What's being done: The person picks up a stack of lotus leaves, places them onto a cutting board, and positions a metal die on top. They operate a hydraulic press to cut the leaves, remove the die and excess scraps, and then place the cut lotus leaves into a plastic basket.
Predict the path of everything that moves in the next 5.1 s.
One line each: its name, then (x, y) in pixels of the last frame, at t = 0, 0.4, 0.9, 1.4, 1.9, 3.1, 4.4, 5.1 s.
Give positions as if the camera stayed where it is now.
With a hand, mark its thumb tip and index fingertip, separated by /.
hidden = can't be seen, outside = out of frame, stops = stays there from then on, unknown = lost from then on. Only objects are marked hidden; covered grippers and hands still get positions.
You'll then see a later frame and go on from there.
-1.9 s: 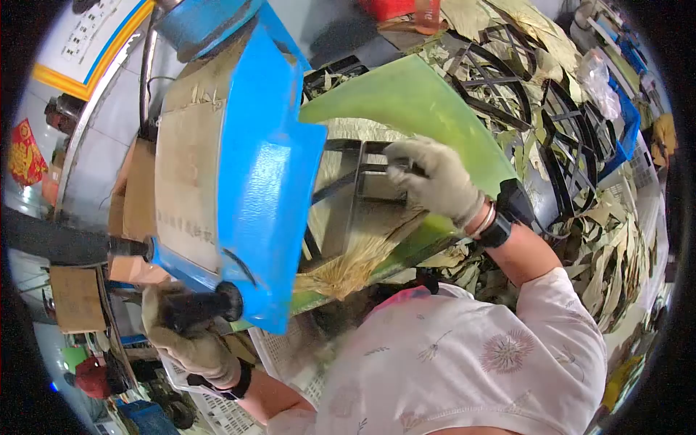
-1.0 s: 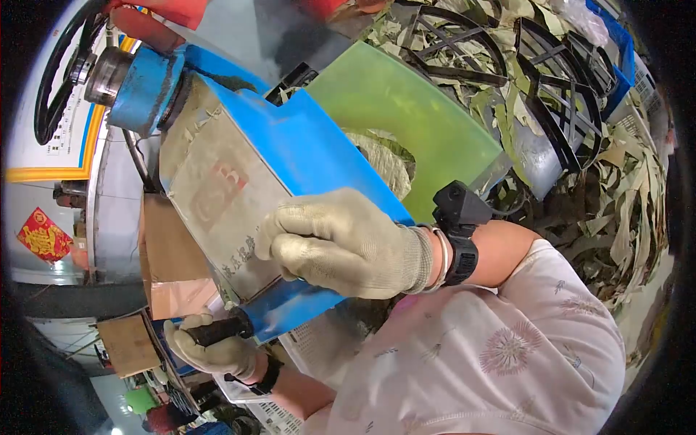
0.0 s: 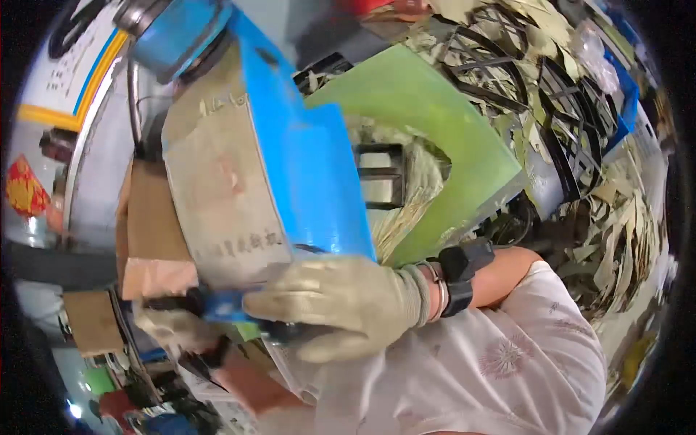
blue press swing arm: (261, 179) (191, 146) stops
black fan-shaped metal die: hidden (288, 227) (292, 230) (292, 230) (298, 227) stops
small rectangular metal die: (380, 176) (380, 176) (380, 176) (380, 176) (380, 176) (399, 168) (519, 145) hidden
lotus leaf outer scraps: (413, 201) (413, 201) (296, 315) (184, 291) (553, 144) (624, 221) stops
small rectangular leaf pieces: (377, 177) (377, 177) (377, 177) (377, 177) (377, 177) hidden (387, 267) (109, 264)
left hand: (146, 313)/(135, 298) (194, 334)/(196, 315) (259, 270)/(251, 266) (272, 274)/(221, 251) (406, 233)/(396, 200) (400, 234)/(399, 204) (393, 298)/(400, 283) (117, 271)/(114, 267)
right hand: (304, 352)/(274, 308) (343, 210)/(324, 183) (345, 228)/(326, 197) (333, 291)/(309, 242) (630, 186)/(617, 165) (409, 227)/(395, 168) (396, 275)/(375, 243) (437, 252)/(439, 224)

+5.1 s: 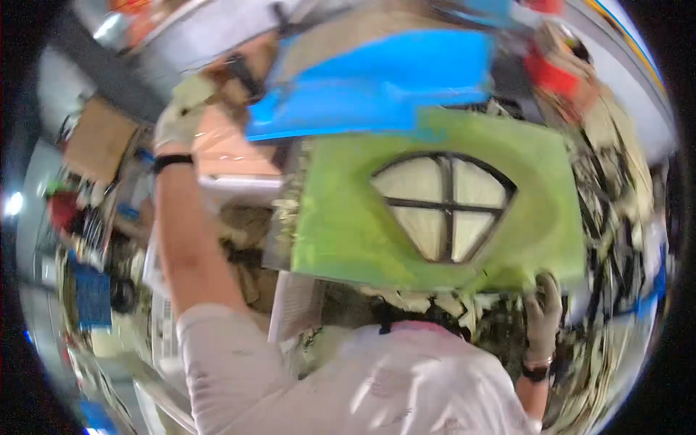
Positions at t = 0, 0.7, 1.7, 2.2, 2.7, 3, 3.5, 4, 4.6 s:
black fan-shaped metal die: (447, 206) (455, 209) (600, 211) (614, 212) hidden hidden hidden hidden hidden
lotus leaf stack trimmed to a fan shape: (444, 206) (444, 206) (444, 206) (438, 217) (339, 292) (207, 343) (219, 359) (203, 379) (203, 379)
left hand: (200, 104)/(199, 99) (431, 234)/(441, 200) (430, 246)/(407, 226) (374, 282)/(348, 271) (322, 334)/(315, 319) (222, 368)/(219, 368) (207, 371)/(204, 367) (232, 386)/(227, 384) outside
right hand: (529, 293)/(538, 275) (478, 225)/(469, 208) (597, 230)/(603, 226) (477, 199)/(479, 174) (446, 247)/(442, 221) (409, 305)/(413, 287) (342, 276)/(340, 240) (259, 348)/(246, 333) (271, 345)/(257, 323)

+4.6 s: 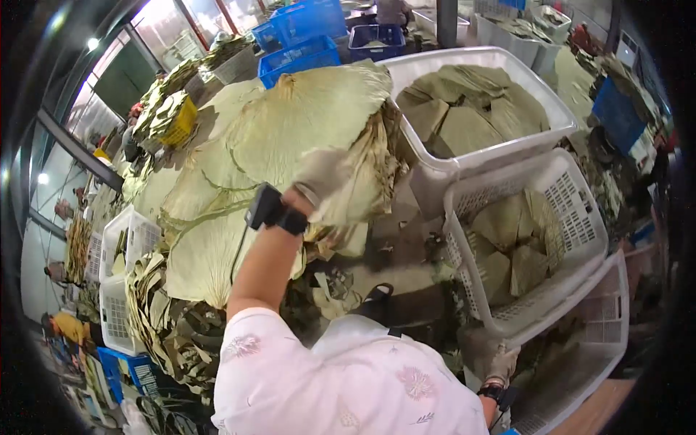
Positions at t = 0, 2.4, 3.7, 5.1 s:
stack of whole folded lotus leaves: (310, 125) (340, 120) (546, 340) outside
left hand: (350, 170)/(343, 157) (287, 99)/(277, 88) (459, 397)/(486, 418) outside
right hand: (502, 341)/(519, 345) (510, 346)/(517, 357) outside/(568, 419) outside

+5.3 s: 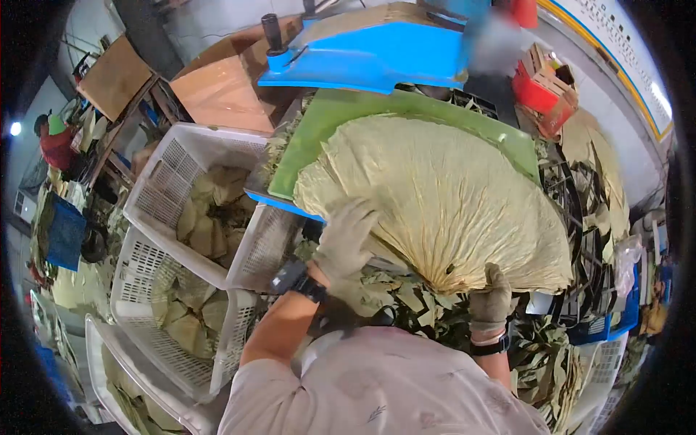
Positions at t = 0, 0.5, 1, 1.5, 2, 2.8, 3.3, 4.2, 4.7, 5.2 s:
stack of whole folded lotus leaves: (435, 201) (444, 196) (434, 179) (425, 190) (426, 192) (424, 199) (445, 204) (462, 205) (453, 175) (418, 116)
left hand: (369, 239)/(375, 214) (367, 187)/(351, 180) (375, 189)/(371, 172) (353, 183)/(340, 175) (349, 180)/(341, 174) (349, 219)/(340, 205) (345, 234)/(361, 226) (383, 230)/(395, 223) (384, 193)/(390, 180) (355, 185)/(356, 159)
right hand: (497, 269)/(489, 260) (495, 263)/(489, 254) (496, 261)/(489, 252) (497, 262)/(488, 252) (498, 262)/(489, 253) (504, 259)/(491, 250) (495, 266)/(487, 256) (504, 273)/(493, 262) (560, 261)/(551, 245) (556, 238)/(541, 211)

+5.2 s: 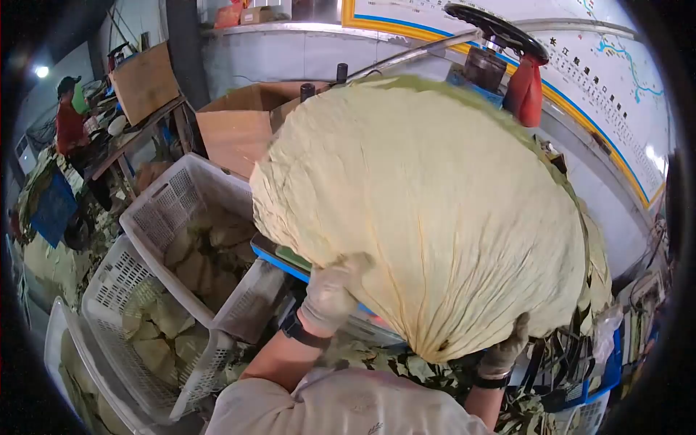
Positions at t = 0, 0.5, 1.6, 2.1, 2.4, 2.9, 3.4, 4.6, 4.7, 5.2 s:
black fan-shaped metal die: (551, 269) (551, 269) (551, 269) (551, 269) (551, 269) (551, 269) (551, 269) (552, 268) (537, 244) (404, 230)
stack of whole folded lotus leaves: (424, 217) (425, 195) (401, 268) (402, 287) (404, 271) (402, 267) (401, 265) (405, 254) (406, 253) (400, 264)
left hand: (364, 272)/(369, 251) (321, 243)/(331, 226) (320, 261)/(325, 248) (338, 258)/(335, 242) (346, 245)/(350, 235) (345, 224)/(339, 207) (441, 318)/(446, 286) (438, 308)/(435, 285) stops
right hand: (529, 322)/(518, 299) (532, 313)/(527, 290) (491, 304)/(484, 300) (499, 313)/(492, 309) (500, 295)/(493, 292) (493, 289)/(491, 286) (493, 286)/(489, 287) (559, 275)/(556, 268) (551, 266)/(551, 259) (417, 236)/(414, 225)

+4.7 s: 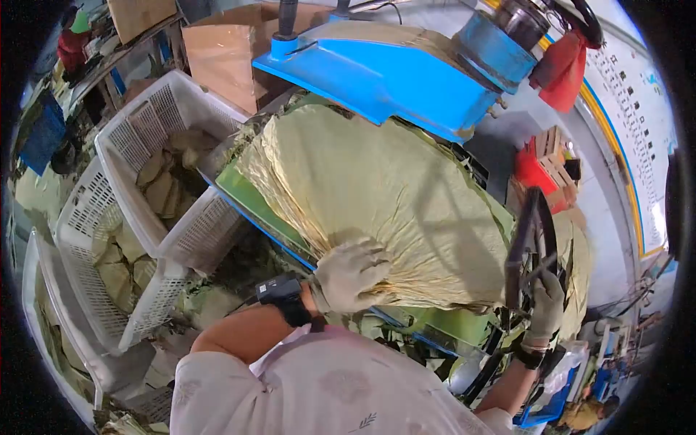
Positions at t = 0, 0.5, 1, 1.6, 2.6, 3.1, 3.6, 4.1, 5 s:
black fan-shaped metal die: (530, 250) (364, 180) (342, 163) (351, 168) (351, 168) (351, 166) (368, 171) (371, 170) (376, 166)
black fan-shaped metal die: hidden hidden hidden (520, 280) (452, 224) (450, 230) stops
stack of whole folded lotus leaves: (381, 207) (373, 218) stops
left hand: (385, 295)/(391, 264) (381, 294)/(391, 262) (382, 290)/(390, 260) (381, 287)/(396, 263) (384, 293)/(395, 263) (364, 229)/(366, 214) (387, 229)/(386, 219) (387, 232)/(384, 223) (352, 130)/(353, 106)
right hand: (537, 282)/(539, 272) (384, 195)/(383, 179) (395, 191)/(400, 171) (511, 304)/(514, 304) (459, 252)/(466, 238) (450, 255)/(457, 239) stops

